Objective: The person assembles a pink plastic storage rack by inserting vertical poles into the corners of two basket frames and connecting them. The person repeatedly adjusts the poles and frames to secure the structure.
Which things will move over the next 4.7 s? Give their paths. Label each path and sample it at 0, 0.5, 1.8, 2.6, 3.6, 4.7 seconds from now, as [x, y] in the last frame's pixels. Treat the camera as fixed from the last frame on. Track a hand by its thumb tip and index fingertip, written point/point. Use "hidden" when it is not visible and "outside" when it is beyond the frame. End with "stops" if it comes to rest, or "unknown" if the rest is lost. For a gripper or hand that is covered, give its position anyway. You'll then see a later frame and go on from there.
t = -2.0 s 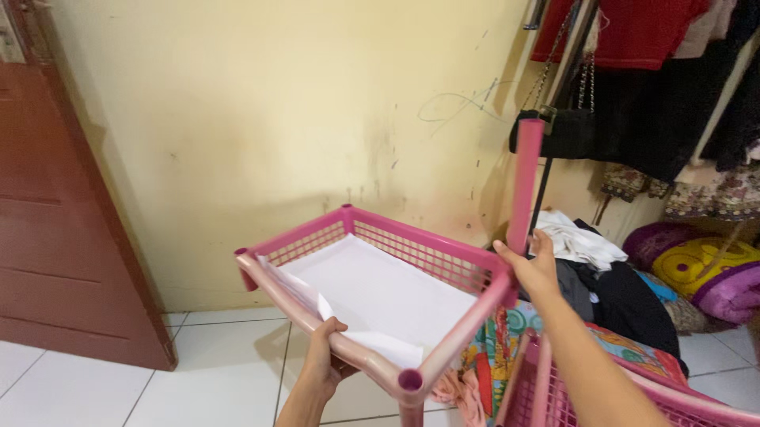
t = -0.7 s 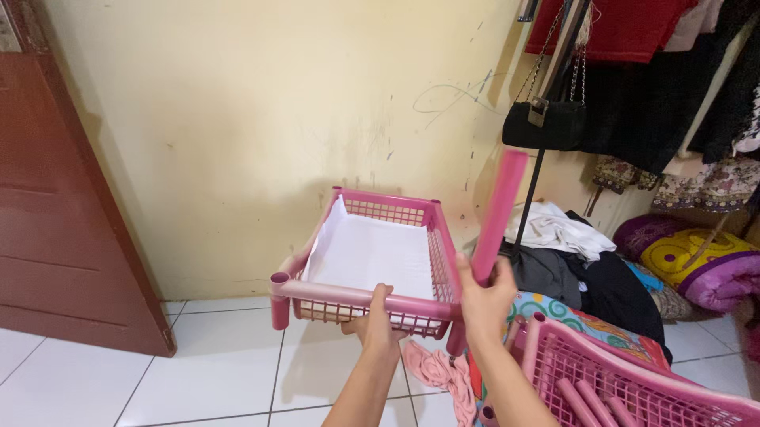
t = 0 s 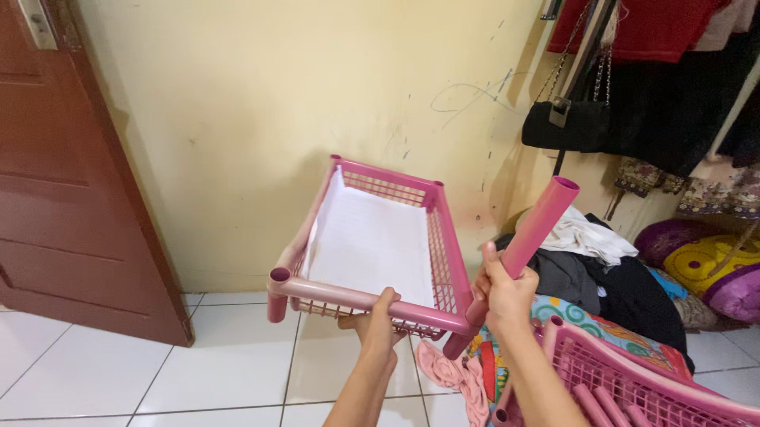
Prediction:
pink plastic basket frame: [374, 251] [388, 279] [390, 289] [441, 300] [370, 293] [393, 317]
white paper liner: [370, 243] [396, 263] [421, 281] [480, 298] [370, 281] [383, 306]
pink plastic pole: [520, 251] [503, 254] [622, 287] outside hidden hidden
left hand: [394, 292]/[368, 303] [390, 294]/[356, 318] [397, 311]/[398, 317] [443, 330]/[434, 335] [352, 338]/[340, 346] [313, 351]/[297, 353]
right hand: [487, 248]/[490, 270] [482, 269]/[477, 272] [628, 282]/[608, 296] outside [430, 301]/[455, 277] [446, 332]/[455, 314]

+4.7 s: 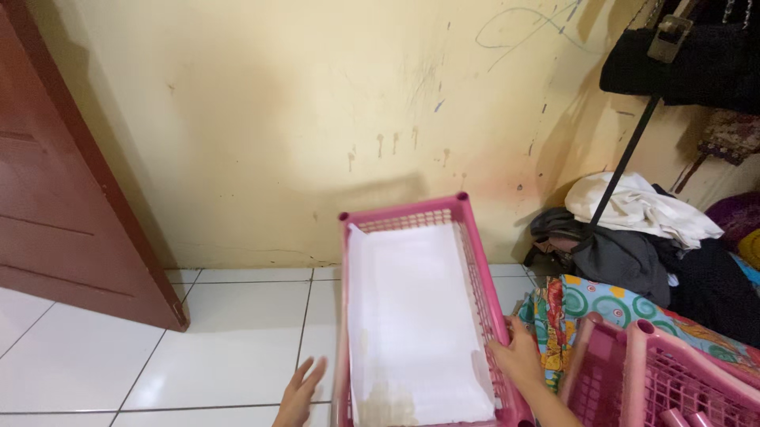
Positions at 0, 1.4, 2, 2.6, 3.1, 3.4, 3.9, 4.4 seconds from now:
pink plastic basket frame: [422, 320] [372, 359] [395, 288] [403, 320] [383, 354] [391, 329] [390, 334] [371, 347]
white paper liner: [416, 323] outside stops
left hand: [322, 363]/[304, 359] [320, 376]/[324, 381] [342, 354]/[330, 347] [327, 382]/[297, 399] [348, 415]/outside [396, 400]/[407, 397] [391, 395]/[377, 391] [370, 420]/[346, 391]
right hand: [491, 343]/[501, 319] [418, 417]/[410, 404] [431, 316]/[441, 308] [471, 340]/[463, 339] [460, 379]/[473, 378] [420, 377]/[436, 376] [453, 381]/[463, 371] [450, 371]/[464, 354]

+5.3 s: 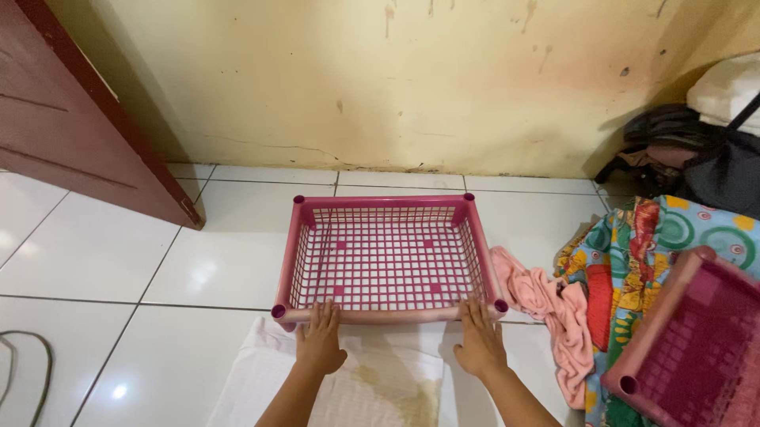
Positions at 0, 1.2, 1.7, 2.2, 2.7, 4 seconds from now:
pink plastic basket frame: [386, 261] [387, 277] stops
pink plastic pole: hidden outside outside outside outside [343, 282]
left hand: [340, 354]/[334, 304] [471, 342]/[473, 280] outside/[605, 363] outside/[578, 396] [407, 402]/[401, 348] [305, 382]/[291, 333]
right hand: [460, 350]/[466, 303] [507, 242]/[530, 209] outside outside outside [417, 362]/[425, 339]

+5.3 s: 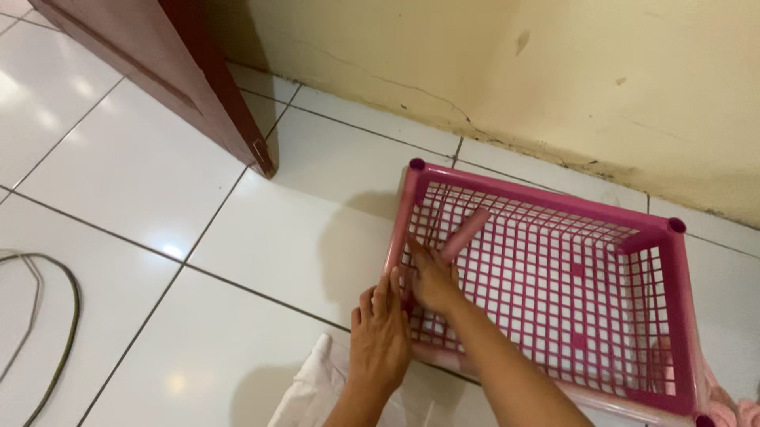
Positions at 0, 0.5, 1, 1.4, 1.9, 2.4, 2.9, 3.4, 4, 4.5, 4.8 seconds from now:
pink plastic basket frame: [540, 297] [529, 275] [526, 268] [515, 259] [513, 238] [524, 234] [532, 223] [536, 227] [532, 226] stops
pink plastic pole: [449, 251] [472, 270] outside outside outside outside outside outside outside outside outside
left hand: [402, 315]/[390, 271] [395, 303]/[386, 262] [400, 280]/[394, 242] [487, 331]/[492, 306] [491, 304]/[487, 291] [493, 295]/[491, 280] [496, 287]/[490, 272] [493, 294]/[491, 277] [497, 298]/[487, 278] stops
right hand: [399, 266]/[405, 234] [460, 261]/[478, 248] outside/[724, 243] outside outside outside/[750, 316] [740, 298]/[736, 321] [735, 309]/[722, 325] [735, 302]/[719, 316] [719, 299]/[715, 317] [691, 309]/[714, 327]

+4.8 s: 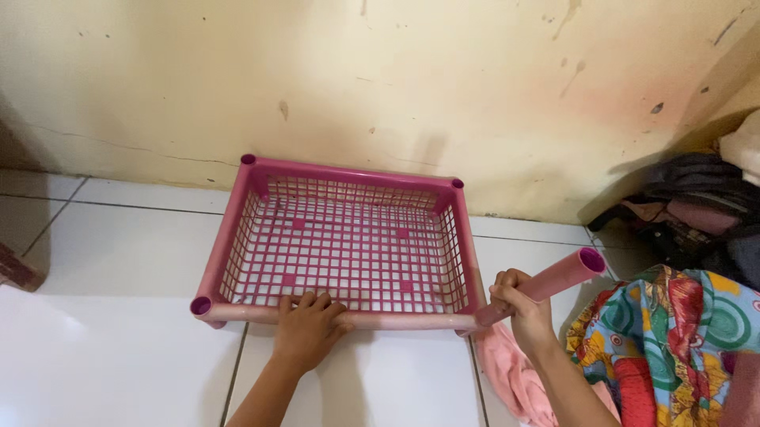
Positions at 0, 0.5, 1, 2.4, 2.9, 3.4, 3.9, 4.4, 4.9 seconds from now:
pink plastic basket frame: [344, 249] [365, 259] [365, 259] [365, 259] [365, 259] [365, 259] [390, 250] [391, 259] [396, 265]
pink plastic pole: [540, 287] [535, 289] [576, 309] stops
pink plastic pole: hidden hidden hidden hidden outside [417, 209] [265, 235] [231, 236] [240, 230]
left hand: [350, 328]/[340, 308] [333, 355]/[331, 307] outside/[680, 367] outside outside [293, 295]/[287, 255] [246, 303]/[223, 268] [273, 294]/[234, 260] [269, 267]/[267, 277]
right hand: [495, 289]/[512, 300] [499, 284]/[502, 291] outside unknown

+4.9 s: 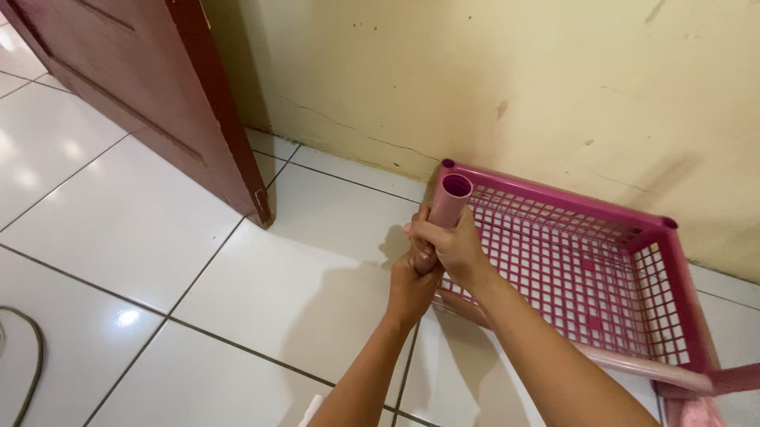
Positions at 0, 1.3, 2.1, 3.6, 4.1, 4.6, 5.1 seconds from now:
pink plastic basket frame: [558, 279] [545, 273] [533, 274] [542, 289] [542, 289] [542, 289] [523, 290]
pink plastic pole: [439, 223] [431, 225] [416, 232] hidden [399, 260] stops
left hand: [443, 258]/[439, 266] [430, 253]/[423, 267] [424, 274]/[399, 261] outside outside [586, 352]/[576, 314] [505, 350]/[489, 347]
right hand: [408, 226]/[429, 237] [490, 330]/[497, 315] [474, 337]/[488, 301] outside unknown

